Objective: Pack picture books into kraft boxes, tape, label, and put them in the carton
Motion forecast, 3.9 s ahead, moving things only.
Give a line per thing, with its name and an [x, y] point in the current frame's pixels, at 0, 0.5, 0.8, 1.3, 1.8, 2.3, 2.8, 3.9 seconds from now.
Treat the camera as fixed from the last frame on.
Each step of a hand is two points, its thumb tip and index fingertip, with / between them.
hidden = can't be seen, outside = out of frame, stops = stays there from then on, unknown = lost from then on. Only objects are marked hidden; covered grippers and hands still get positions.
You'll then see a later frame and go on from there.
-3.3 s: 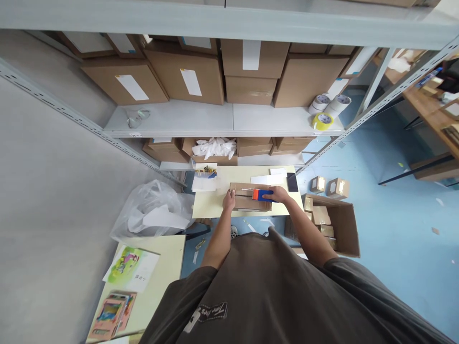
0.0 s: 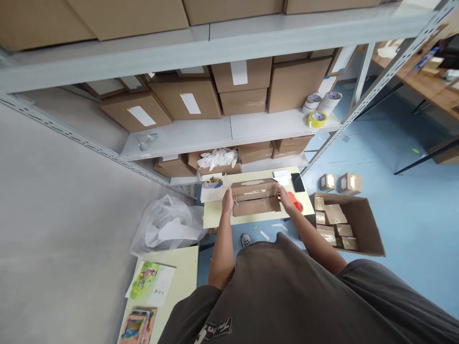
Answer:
left hand: [230, 188]/[234, 188] [242, 206]/[239, 203] [240, 201]/[234, 193] [232, 197]/[226, 189] [239, 192]/[238, 191] [244, 207]/[238, 193] [247, 211]/[246, 208] [238, 208]/[231, 200]

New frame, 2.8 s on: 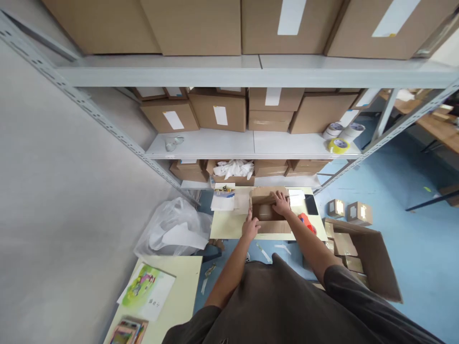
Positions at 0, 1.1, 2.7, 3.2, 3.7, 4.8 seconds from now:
picture books in white wrapping: [224, 196] [224, 196] [221, 191] [222, 195] [214, 193] [293, 189]
left hand: [259, 227]/[259, 224] [251, 222]/[244, 212] [223, 200]/[215, 200] [220, 203]/[214, 201] [212, 202]/[210, 200] [294, 215]/[287, 199]
right hand: [274, 206]/[271, 193] [269, 214]/[269, 203] unknown

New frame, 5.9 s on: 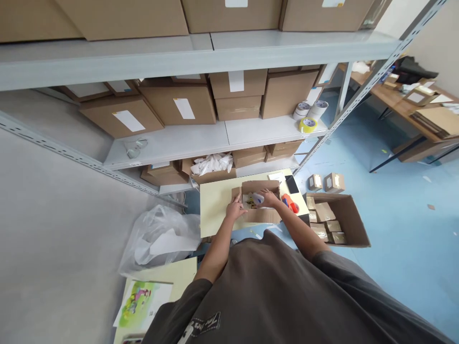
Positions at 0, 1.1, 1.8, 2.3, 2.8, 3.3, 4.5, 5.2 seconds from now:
small kraft cardboard box: [259, 202] [242, 201] [244, 198] [244, 200] [244, 199] [245, 201] [243, 199] [248, 204]
left hand: [247, 212]/[243, 212] [226, 211]/[220, 199] [232, 221]/[232, 210] [229, 208]/[230, 206] [230, 208]/[228, 206] [228, 208]/[226, 204] [240, 210]/[230, 194] [242, 218]/[232, 202]
right hand: [258, 206]/[256, 192] [258, 206]/[257, 193] [256, 193]/[254, 182] [261, 193]/[260, 182] [257, 190]/[256, 178] [259, 195]/[256, 185] [272, 199]/[272, 189] [289, 210]/[287, 206]

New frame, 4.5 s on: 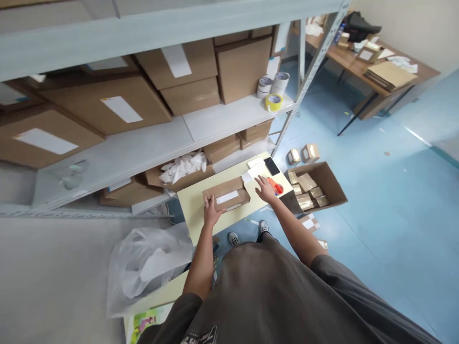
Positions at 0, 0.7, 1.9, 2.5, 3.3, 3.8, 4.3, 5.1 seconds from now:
small kraft cardboard box: [227, 197] [233, 201] [235, 201] stops
orange and blue tape dispenser: [275, 186] [273, 186] [232, 196] [232, 198] [246, 188] [247, 189] [246, 188] [268, 185]
left hand: [227, 208]/[212, 195] [231, 216]/[217, 202] [231, 217]/[221, 200] [218, 198]/[222, 200] [195, 207]/[200, 208] [207, 208]/[211, 209] [216, 205]/[214, 206] [221, 199]/[221, 200]
right hand: [256, 188]/[254, 178] [275, 193]/[273, 189] [233, 199]/[238, 196] [233, 201]/[240, 197] [247, 190]/[254, 187] [247, 191]/[255, 187] [247, 192]/[251, 186] [268, 187]/[274, 182]

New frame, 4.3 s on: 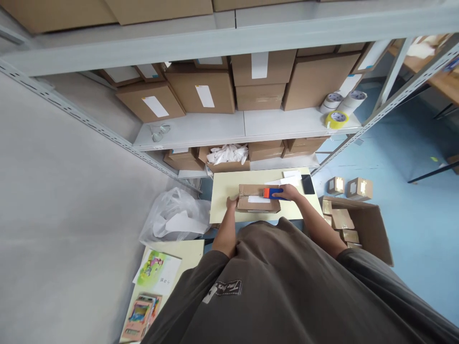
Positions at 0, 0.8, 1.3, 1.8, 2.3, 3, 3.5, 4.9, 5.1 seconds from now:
small kraft cardboard box: [258, 199] [261, 200] [251, 197] [234, 195] [261, 199] [275, 201] [253, 199] [254, 196] [243, 195]
orange and blue tape dispenser: [273, 193] [296, 200] [287, 199] [246, 190] [273, 192] [315, 205] [258, 195] [283, 195] [252, 190]
left hand: [240, 196]/[237, 196] [247, 192]/[245, 194] [235, 192]/[235, 193] [224, 187]/[225, 190] [252, 191]/[253, 194] [265, 192]/[266, 196] [233, 190]/[234, 194] [234, 192]/[236, 198] [221, 192]/[223, 195]
right hand: [273, 196]/[279, 193] [296, 201]/[304, 199] [284, 198]/[293, 200] [243, 193]/[253, 191] [270, 195]/[280, 193] [313, 206]/[325, 209] [255, 197]/[265, 197] [280, 197]/[290, 197] [250, 193]/[260, 191]

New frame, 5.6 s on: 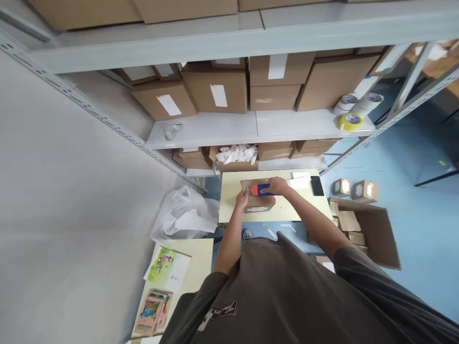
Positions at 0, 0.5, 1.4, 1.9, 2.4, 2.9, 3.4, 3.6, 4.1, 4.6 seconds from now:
small kraft cardboard box: [257, 196] [260, 195] [259, 192] [262, 185] stops
orange and blue tape dispenser: [263, 189] [287, 193] [302, 205] stops
white shipping label: [298, 183] [298, 183] [298, 183] [298, 183] [298, 183] [296, 179] [298, 179] [298, 180] [300, 173] [306, 169]
left hand: [248, 188]/[249, 192] [253, 188]/[254, 191] [254, 186]/[254, 189] [254, 196]/[253, 196] [261, 190]/[256, 184] [286, 187]/[284, 181] [292, 185]/[288, 183] [293, 183]/[289, 181] [288, 177]/[283, 175] unknown
right hand: [261, 193]/[269, 188] [286, 194]/[292, 191] [274, 189]/[272, 191] [269, 203]/[270, 196] [292, 190]/[295, 179] [293, 188]/[293, 179] [299, 187]/[297, 179] [300, 181]/[297, 179] [303, 174]/[303, 175] [310, 170]/[308, 174]

